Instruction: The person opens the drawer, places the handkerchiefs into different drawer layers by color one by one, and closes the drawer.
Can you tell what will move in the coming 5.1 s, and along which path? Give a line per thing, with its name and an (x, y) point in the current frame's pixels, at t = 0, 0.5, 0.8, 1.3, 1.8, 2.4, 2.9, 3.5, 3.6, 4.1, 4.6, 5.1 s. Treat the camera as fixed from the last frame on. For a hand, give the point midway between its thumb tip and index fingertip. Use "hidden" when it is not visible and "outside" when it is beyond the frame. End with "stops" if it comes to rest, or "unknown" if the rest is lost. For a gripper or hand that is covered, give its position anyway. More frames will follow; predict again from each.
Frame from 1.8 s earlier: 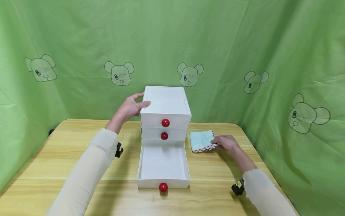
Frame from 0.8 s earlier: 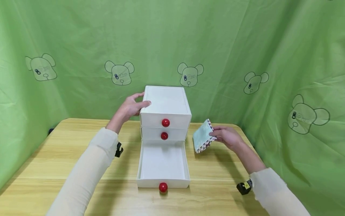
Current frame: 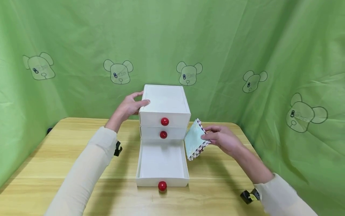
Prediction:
folded light blue handkerchief with striped trim: (196, 139) (191, 144) (185, 148) (174, 154) (163, 157) (161, 159) (159, 159) (158, 159) (158, 159) (159, 160) stops
right hand: (209, 134) (204, 138) (198, 142) (186, 148) (178, 152) (180, 156) (179, 157) (178, 156) (179, 156) (183, 156) (184, 155) (181, 157)

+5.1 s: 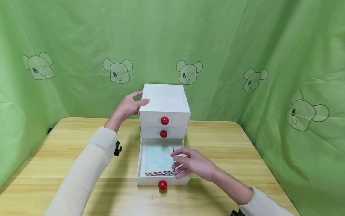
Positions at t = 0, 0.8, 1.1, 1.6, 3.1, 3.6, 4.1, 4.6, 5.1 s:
white plastic drawer with red knob: (163, 163) (163, 163) (163, 163) (163, 163) (162, 161) (163, 155) (162, 150) (163, 145) (162, 143)
right hand: (181, 156) (176, 175) (177, 182) (174, 188) (169, 180) (170, 169) (170, 156) (170, 147) (170, 144)

